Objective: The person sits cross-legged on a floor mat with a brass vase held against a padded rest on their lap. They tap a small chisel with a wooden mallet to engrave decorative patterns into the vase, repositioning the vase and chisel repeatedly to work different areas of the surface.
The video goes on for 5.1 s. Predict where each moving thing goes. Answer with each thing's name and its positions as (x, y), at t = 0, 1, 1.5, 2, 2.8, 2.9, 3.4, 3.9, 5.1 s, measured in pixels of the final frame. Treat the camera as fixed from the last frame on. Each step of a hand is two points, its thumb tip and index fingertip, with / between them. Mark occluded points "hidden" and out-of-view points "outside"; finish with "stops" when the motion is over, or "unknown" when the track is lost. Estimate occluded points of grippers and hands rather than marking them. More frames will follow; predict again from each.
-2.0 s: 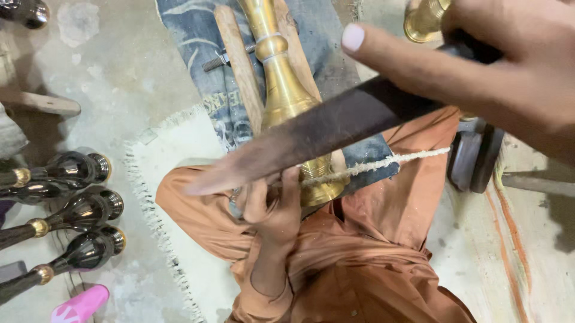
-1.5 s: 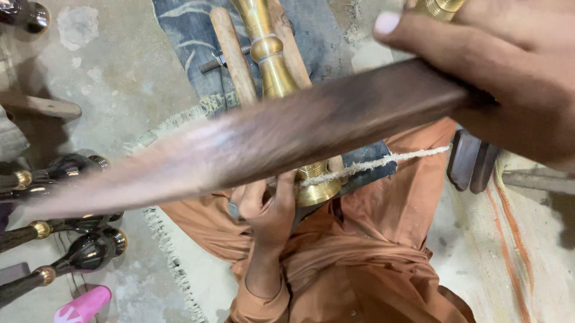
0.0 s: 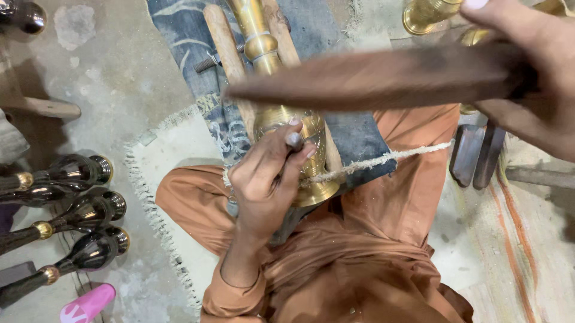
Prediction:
dark wooden mallet stick: (386, 78) (415, 104) (396, 131) (410, 135) (374, 207) (374, 208) (441, 118) (437, 92) (475, 4)
small metal chisel: (295, 141) (333, 138) hidden hidden (229, 158) (228, 157) (257, 97) (315, 90) (321, 97)
left hand: (307, 146)/(295, 132) (325, 158)/(330, 138) (325, 163)/(331, 138) (324, 162)/(338, 129) (245, 159)/(225, 137) (245, 159)/(226, 140) (275, 115)/(264, 73) (319, 111)/(334, 68) (321, 118)/(337, 77)
right hand: (454, 95)/(472, 26) (431, 122)/(460, 82) (444, 128)/(475, 82) (459, 128)/(477, 89) (411, 212)/(398, 183) (407, 215)/(398, 186) (432, 188)/(446, 140) (474, 136)/(483, 78) (449, 98)/(468, 33)

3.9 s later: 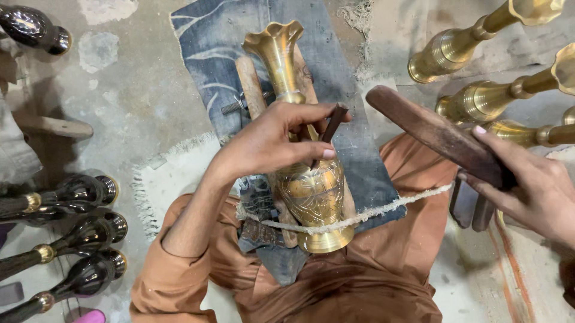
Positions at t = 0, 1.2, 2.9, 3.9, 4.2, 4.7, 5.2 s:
dark wooden mallet stick: (440, 136) (477, 67) hidden (272, 24) (340, 66) (434, 66) (448, 226)
small metal chisel: (330, 133) (336, 140) (279, 147) (280, 147) (289, 141) (238, 166) hidden
left hand: (332, 153)/(349, 113) (335, 160)/(351, 123) (301, 153)/(272, 127) (301, 153)/(284, 136) (306, 149)/(291, 132) (259, 169)/(242, 146) (287, 223)/(278, 218)
right hand: (474, 180)/(483, 129) (452, 145)/(471, 91) unknown

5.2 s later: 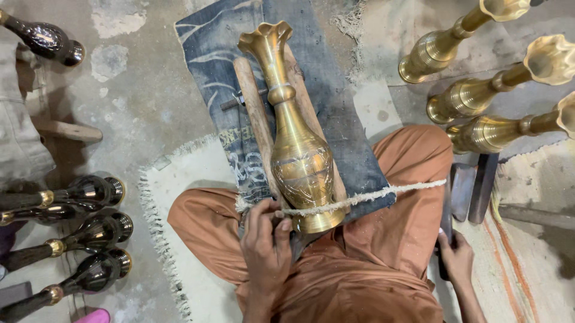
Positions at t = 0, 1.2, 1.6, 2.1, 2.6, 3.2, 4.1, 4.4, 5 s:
engraved brass vase: (294, 133) (297, 127) (301, 125) (355, 121) (302, 125) (295, 131) (291, 135) (292, 134) (298, 139)
small metal chisel: hidden hidden hidden hidden hidden (270, 194) (388, 181) (385, 178) (381, 162)
frayed white rope: (346, 203) (349, 240) (348, 247) (351, 246) (340, 230) (310, 238) stops
left hand: (285, 218)/(276, 214) (321, 256)/(322, 246) (320, 255)/(322, 247) (317, 255)/(319, 249) (291, 207)/(281, 208) (284, 188)/(277, 184) (280, 124)/(271, 97) (278, 39)/(268, 30) (246, 52)/(255, 58)
right hand: (433, 214)/(440, 216) (311, 105)/(274, 98) (302, 102)/(276, 95) (373, 102)/(384, 77) (305, 143)/(325, 128) (285, 154)/(320, 153) (385, 191)/(385, 159) (387, 183)/(395, 166) (373, 172)/(379, 154)

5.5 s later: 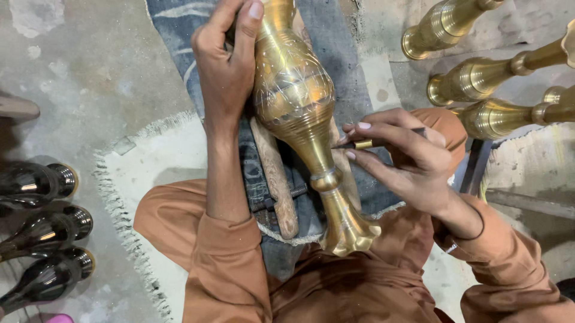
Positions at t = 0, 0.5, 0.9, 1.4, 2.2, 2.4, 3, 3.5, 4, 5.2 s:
engraved brass vase: (304, 124) (308, 126) (310, 130) (310, 132) (310, 133) (310, 132) (307, 134) (302, 134) (296, 135) (286, 137)
small metal chisel: (377, 140) (366, 145) (364, 144) (362, 146) (363, 147) (363, 143) (360, 142) (354, 142) (349, 142) (342, 142)
left hand: (254, 8)/(261, 1) (271, 8)/(265, 25) (269, 13)/(262, 35) (267, 15)/(258, 34) (258, 23)/(248, 49) (258, 23)/(248, 46) (255, 22)/(245, 45) (249, 19)/(237, 42) (244, 19)/(237, 43) (230, 20)/(227, 32)
right hand: (355, 153)/(360, 126) (337, 157)/(343, 139) (333, 156)/(332, 145) (332, 154)/(332, 143) (331, 158)/(332, 145) (334, 159)/(333, 147) (333, 160)/(332, 149) (329, 162)/(328, 151) (326, 164)/(324, 153) (324, 170)/(321, 161)

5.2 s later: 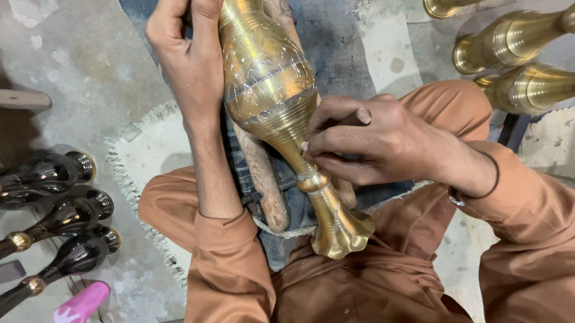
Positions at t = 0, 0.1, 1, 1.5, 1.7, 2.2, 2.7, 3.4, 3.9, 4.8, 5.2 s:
engraved brass vase: (283, 121) (282, 122) (281, 123) (283, 120) (288, 119) (296, 118) (296, 120) (294, 117) (288, 118) (282, 118) (280, 118)
small metal chisel: (340, 127) (342, 125) (345, 120) (345, 120) (361, 127) (357, 126) (355, 128) (354, 128) (349, 124) (349, 120) (348, 120)
left hand: outside/(211, 6) outside/(210, 7) outside/(208, 10) outside/(213, 7) outside/(216, 7) outside/(221, 13) outside/(222, 17) outside/(221, 16) outside/(212, 20) outside/(200, 25) outside/(197, 23)
right hand: (321, 158)/(315, 150) (322, 156)/(316, 148) (324, 156)/(322, 148) (326, 152)/(324, 142) (325, 147)/(327, 129) (322, 141)/(325, 130) (316, 141)/(322, 131) (320, 143)/(317, 133) (320, 148)/(319, 136) stops

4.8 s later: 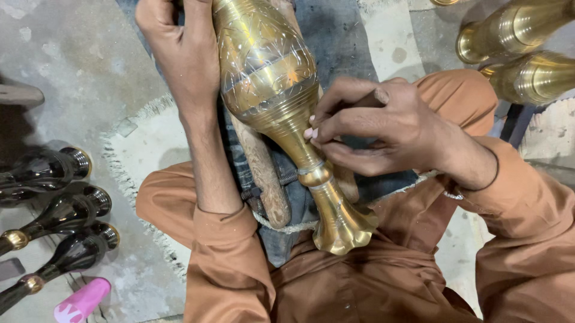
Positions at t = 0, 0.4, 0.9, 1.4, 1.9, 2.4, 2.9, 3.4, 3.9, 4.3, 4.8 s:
small metal chisel: (350, 112) (349, 111) (346, 108) (353, 101) (348, 125) (338, 123) stops
left hand: outside/(195, 14) outside/(192, 12) outside/(200, 6) outside outside/(188, 21) outside/(187, 30) (165, 1)/(187, 31) outside/(187, 33) outside/(186, 34) outside/(186, 29) outside/(186, 23)
right hand: (321, 142)/(317, 132) (319, 143)/(317, 132) (322, 140)/(319, 131) (331, 127)/(333, 116) (336, 133)/(351, 115) (328, 127)/(336, 119) (330, 126)/(338, 116) (331, 126)/(339, 116) (332, 126)/(340, 119) stops

